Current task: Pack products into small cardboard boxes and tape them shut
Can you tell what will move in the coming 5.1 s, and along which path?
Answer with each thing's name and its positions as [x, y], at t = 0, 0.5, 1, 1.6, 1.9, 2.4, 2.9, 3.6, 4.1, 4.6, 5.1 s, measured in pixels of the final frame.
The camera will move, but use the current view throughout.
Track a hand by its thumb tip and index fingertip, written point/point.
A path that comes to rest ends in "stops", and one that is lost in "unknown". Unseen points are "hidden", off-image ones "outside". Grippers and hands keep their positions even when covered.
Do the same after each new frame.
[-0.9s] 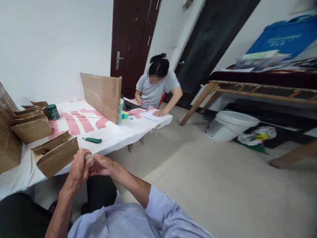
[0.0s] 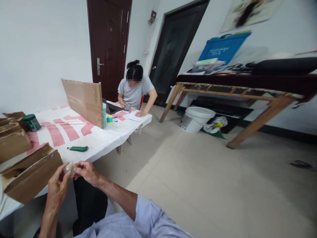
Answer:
crumpled ball of tape: [69, 171] [71, 172] [77, 171] [80, 169] [79, 170] [90, 151] [100, 137] [99, 141] stops
small cardboard box: [32, 175] [32, 175] [32, 175] [32, 175] [32, 175] [32, 175] [32, 175] [39, 176] [43, 176] [47, 175] [48, 175]
purple tissue pack: hidden hidden hidden hidden hidden hidden hidden [36, 175] [36, 175] [43, 179] [43, 179]
left hand: [71, 170]/[68, 165] [72, 169]/[72, 168] [79, 171]/[78, 171] [86, 175]/[81, 167] [85, 176]/[80, 165] [81, 176]/[75, 166] [66, 196]/[64, 190] [21, 185]/[24, 179] [36, 195]/[27, 170] [39, 202]/[26, 170] [41, 200]/[26, 171]
right hand: [71, 170]/[72, 170] [71, 172]/[73, 171] [78, 171]/[80, 168] [82, 168]/[83, 167] [81, 169]/[82, 170] [92, 150]/[92, 151] [101, 133]/[102, 138] [54, 173]/[50, 171] [57, 182]/[55, 183] [52, 173]/[51, 175] [51, 177]/[49, 174]

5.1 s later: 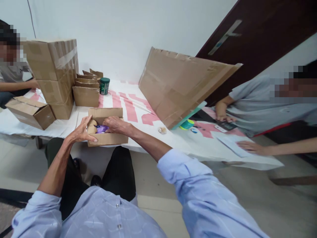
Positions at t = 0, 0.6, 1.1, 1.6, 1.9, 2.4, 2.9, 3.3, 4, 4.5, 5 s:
purple tissue pack: [102, 129] [100, 130] [105, 127] [112, 111] [112, 118] [104, 104] [102, 112] [107, 99] [114, 79] [110, 84] [89, 98]
left hand: [96, 142]/[93, 115] [97, 141]/[93, 115] [97, 140]/[92, 115] [98, 133]/[91, 106] [106, 129]/[105, 106] [93, 104]/[95, 105] [94, 110]/[95, 115] [96, 100]/[98, 97] [108, 96]/[105, 72] [106, 92]/[101, 75] [82, 104]/[83, 96]
right hand: [105, 131]/[104, 128] [104, 129]/[103, 131] [107, 123]/[106, 126] [117, 101]/[115, 103] [112, 103]/[111, 107] [116, 100]/[110, 104] [110, 105]/[105, 112] [115, 96]/[109, 96] [117, 94]/[121, 74] [124, 88]/[120, 80] [117, 116]/[117, 116]

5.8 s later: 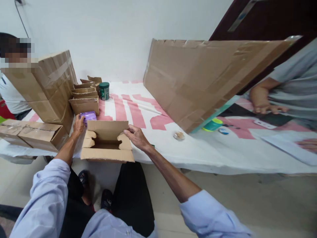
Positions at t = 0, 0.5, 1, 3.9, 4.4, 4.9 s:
small cardboard box: [107, 141] [102, 133] [86, 128] [86, 114] stops
green utility knife: [143, 146] [143, 146] [143, 146] [140, 139] [139, 141] [137, 144]
small cardboard box: [44, 136] [44, 136] [44, 136] [62, 134] [92, 143] [96, 145]
left hand: [86, 124]/[87, 119] [75, 145]/[75, 147] [92, 140]/[91, 145] [71, 138]/[75, 124] [92, 143]/[86, 119] [85, 157]/[76, 129]
right hand: [123, 132]/[123, 133] [117, 123]/[120, 125] [103, 119]/[102, 120] [141, 142]/[141, 137] [141, 143]/[141, 138] [141, 145]/[141, 140]

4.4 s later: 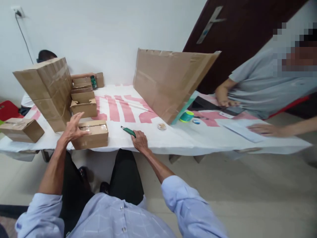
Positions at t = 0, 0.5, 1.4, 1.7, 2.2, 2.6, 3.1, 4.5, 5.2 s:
small cardboard box: [91, 134] [91, 138] [97, 142] [97, 137] [96, 137] [96, 139] [98, 140] [97, 140] [88, 140]
left hand: [91, 133]/[85, 114] [85, 144]/[76, 124] [92, 145]/[85, 134] [88, 134]/[84, 128] [88, 135]/[85, 127] [90, 137]/[86, 128] [92, 146]/[90, 130] [90, 149]/[85, 135] [77, 143]/[73, 134]

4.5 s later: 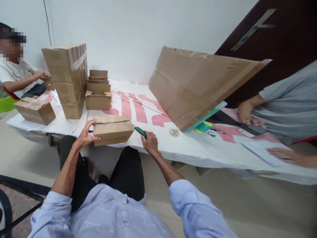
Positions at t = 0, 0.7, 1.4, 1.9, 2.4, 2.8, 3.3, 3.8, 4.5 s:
green utility knife: [141, 132] [140, 131] [143, 139] [143, 139] [143, 139] [138, 131] [138, 130] [128, 124] [120, 122]
small cardboard box: [113, 130] [103, 129] [115, 132] [113, 133] stops
left hand: [101, 138]/[97, 124] [89, 130]/[85, 121] [116, 149]/[102, 119] [111, 153]/[97, 124] [101, 144]/[97, 127] [98, 143]/[95, 127] [99, 141]/[97, 128] stops
right hand: [143, 136]/[143, 131] [142, 136]/[143, 131] [128, 129]/[125, 122] [130, 129]/[124, 124] [122, 134]/[121, 127] [137, 130]/[136, 126] [142, 133]/[140, 131] [124, 125]/[124, 126] [117, 125]/[127, 123]

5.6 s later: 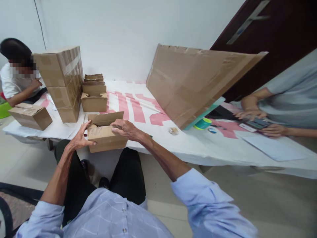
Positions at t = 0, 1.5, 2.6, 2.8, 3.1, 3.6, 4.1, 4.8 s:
colorful printed packet: hidden [109, 134] [107, 115] [113, 107] [109, 109] [103, 96] [104, 106] [103, 108]
right hand: [112, 129]/[110, 129] [117, 130]/[114, 128] [118, 107]/[116, 111] [124, 99]/[123, 104] [118, 99]/[121, 103] [113, 94]/[113, 95] [110, 107]/[114, 107] [109, 111]/[112, 108]

